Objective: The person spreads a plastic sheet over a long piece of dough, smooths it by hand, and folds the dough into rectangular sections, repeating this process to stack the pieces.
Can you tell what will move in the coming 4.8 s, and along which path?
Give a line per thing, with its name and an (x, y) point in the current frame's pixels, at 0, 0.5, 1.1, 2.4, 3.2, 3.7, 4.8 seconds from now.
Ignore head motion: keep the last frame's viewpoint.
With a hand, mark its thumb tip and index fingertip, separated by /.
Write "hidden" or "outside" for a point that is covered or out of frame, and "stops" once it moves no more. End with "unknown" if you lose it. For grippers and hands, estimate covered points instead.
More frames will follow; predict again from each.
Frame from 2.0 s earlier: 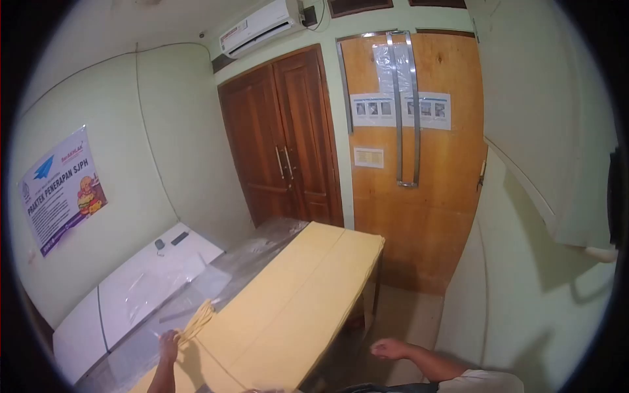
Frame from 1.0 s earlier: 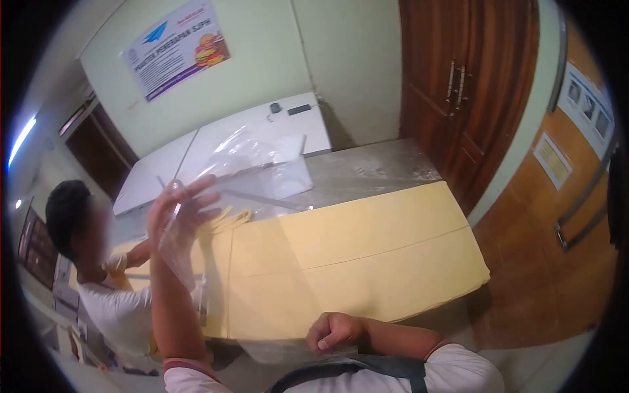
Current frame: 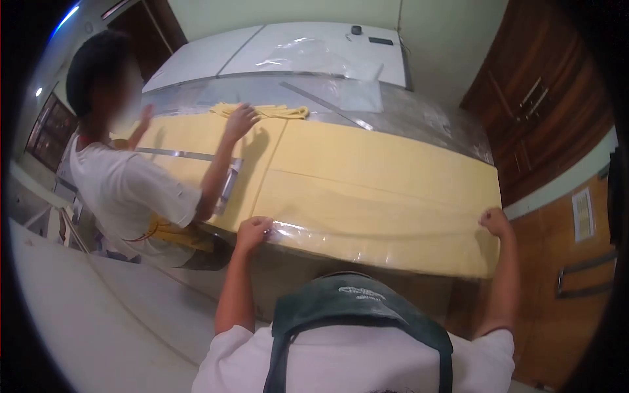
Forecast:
clear plastic sheet: (374, 234) (361, 223) (349, 217) (341, 212) (367, 217) (368, 220) (396, 228)
left hand: (270, 218)/(271, 221) (269, 218)/(270, 222) (274, 208)/(277, 211) (333, 207)/(336, 213) (261, 196)/(258, 204) (284, 205)/(273, 191) (308, 208)/(291, 185)
right hand: (480, 220)/(485, 220) (422, 238)/(440, 218) (410, 222)/(422, 208) (352, 214)/(354, 216) (459, 223)/(461, 228) (460, 236)/(463, 228) (462, 234)/(467, 234)

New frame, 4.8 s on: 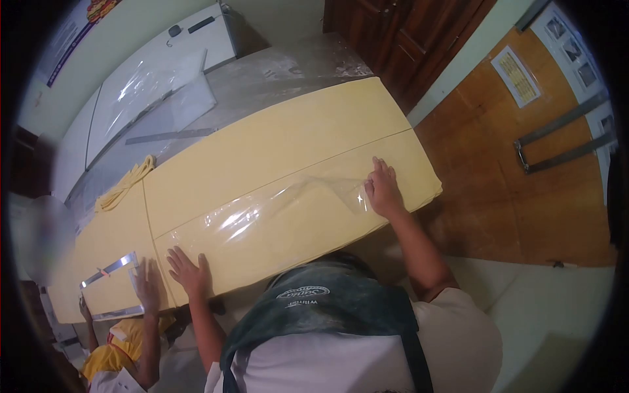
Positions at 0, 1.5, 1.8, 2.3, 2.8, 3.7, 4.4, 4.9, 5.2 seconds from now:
clear plastic sheet: hidden hidden hidden hidden hidden (339, 223) (298, 156) (262, 149) (252, 151)
left hand: (201, 255)/(174, 246) (200, 250)/(172, 242) (205, 251)/(178, 243) (206, 251)/(179, 243) (206, 251)/(179, 243) (319, 205)/(314, 194) (105, 143)/(111, 139) (150, 173)/(155, 182) (153, 189)/(153, 193)
right hand: (366, 180)/(372, 176) (366, 181)/(370, 176) (366, 180)/(372, 175) (366, 179)/(372, 175) (372, 177)/(375, 167) (346, 234)/(399, 182) (498, 139)/(496, 138) (388, 98)/(394, 106) (364, 97)/(370, 101)

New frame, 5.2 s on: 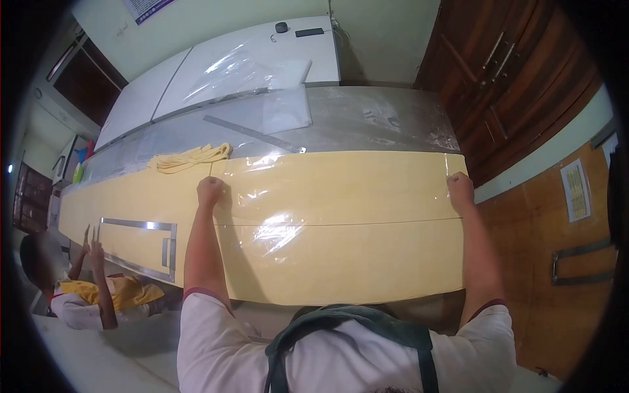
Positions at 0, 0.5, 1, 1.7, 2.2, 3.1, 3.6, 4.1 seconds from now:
clear plastic sheet: (334, 187) (321, 186) (316, 190) (316, 189) (334, 188) (379, 219) stops
yellow dough strip: (339, 263) (339, 263) (339, 263) (339, 263) (339, 263) (366, 253) (367, 252) (385, 262)
left hand: (221, 177)/(219, 181) (218, 184)/(210, 187) (246, 192)/(225, 173) (247, 194)/(225, 174) (247, 193)/(226, 175) (314, 240)/(297, 216) (380, 253)/(400, 263) (379, 247)/(399, 254)

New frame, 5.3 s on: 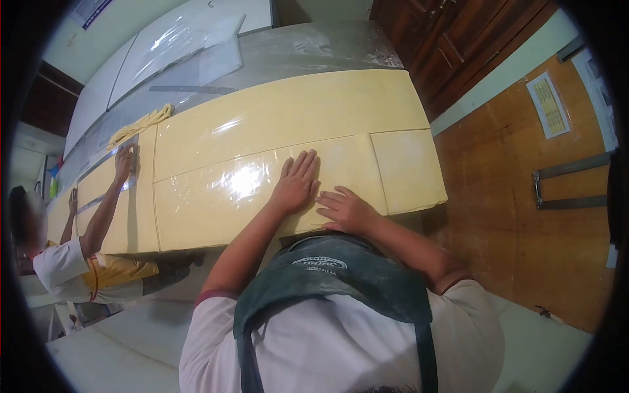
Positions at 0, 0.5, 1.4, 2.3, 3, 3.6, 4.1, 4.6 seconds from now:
yellow dough strip: (319, 182) (324, 181) (330, 181) (298, 177) (272, 186) (279, 187) (281, 186) (221, 193)
left hand: (315, 178)/(313, 153) (318, 182)/(315, 155) (333, 202)/(314, 164) (289, 167)/(305, 162) (233, 176)/(227, 167) (262, 213)/(239, 182) (263, 215)/(232, 186) (190, 189)/(201, 178)
right hand: (327, 227)/(319, 206) (326, 229)/(318, 218) (349, 197)/(364, 160) (275, 171)/(288, 152) (270, 244)/(259, 211) (277, 207)/(285, 171) (292, 177)/(301, 175) (174, 197)/(189, 177)

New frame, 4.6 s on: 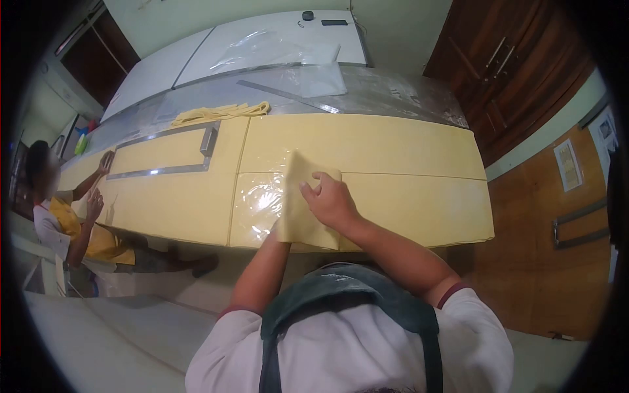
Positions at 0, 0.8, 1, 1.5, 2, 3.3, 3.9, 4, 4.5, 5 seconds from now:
yellow dough strip: (305, 204) (299, 209) (297, 210) (289, 211) (290, 211) (300, 210) (301, 212) (298, 209) (302, 210) (433, 146)
left hand: (308, 187)/(317, 181) (293, 195)/(277, 172) (289, 208)/(271, 184) (256, 181)/(233, 167) (241, 172)/(233, 165) (290, 203)/(285, 184) (282, 205)/(264, 181) (275, 197)/(263, 180) (286, 199)/(283, 198) (417, 130)/(413, 130)
right hand: (305, 187)/(318, 174) (307, 236)/(308, 200) (305, 225)/(310, 191) unknown

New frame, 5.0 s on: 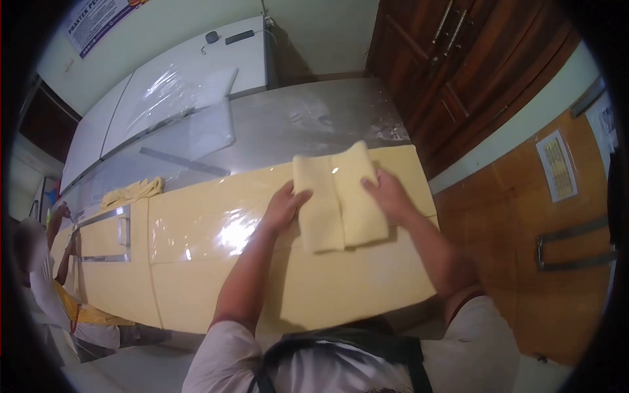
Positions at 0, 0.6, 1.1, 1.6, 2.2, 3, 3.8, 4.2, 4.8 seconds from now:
yellow dough strip: (339, 198) (356, 118) stops
yellow dough strip: (265, 201) (265, 201) (265, 201) (304, 203) (309, 200) (309, 203) (309, 196) (301, 195) (285, 191)
left hand: (307, 188)/(308, 181) (337, 107)/(328, 92) (335, 136)/(328, 117) (299, 201)/(287, 184) (320, 198)/(302, 169) (294, 186)/(294, 185) (311, 202)/(288, 172) (294, 205)/(270, 196) (255, 175)/(274, 179)
right hand: (360, 178)/(364, 177) (373, 112)/(384, 100) (412, 164)/(426, 151) (415, 174)/(426, 164) (419, 183)/(425, 185) (322, 219)/(340, 182) (330, 210)/(351, 176) (359, 177)/(363, 170) (247, 175)/(264, 159)

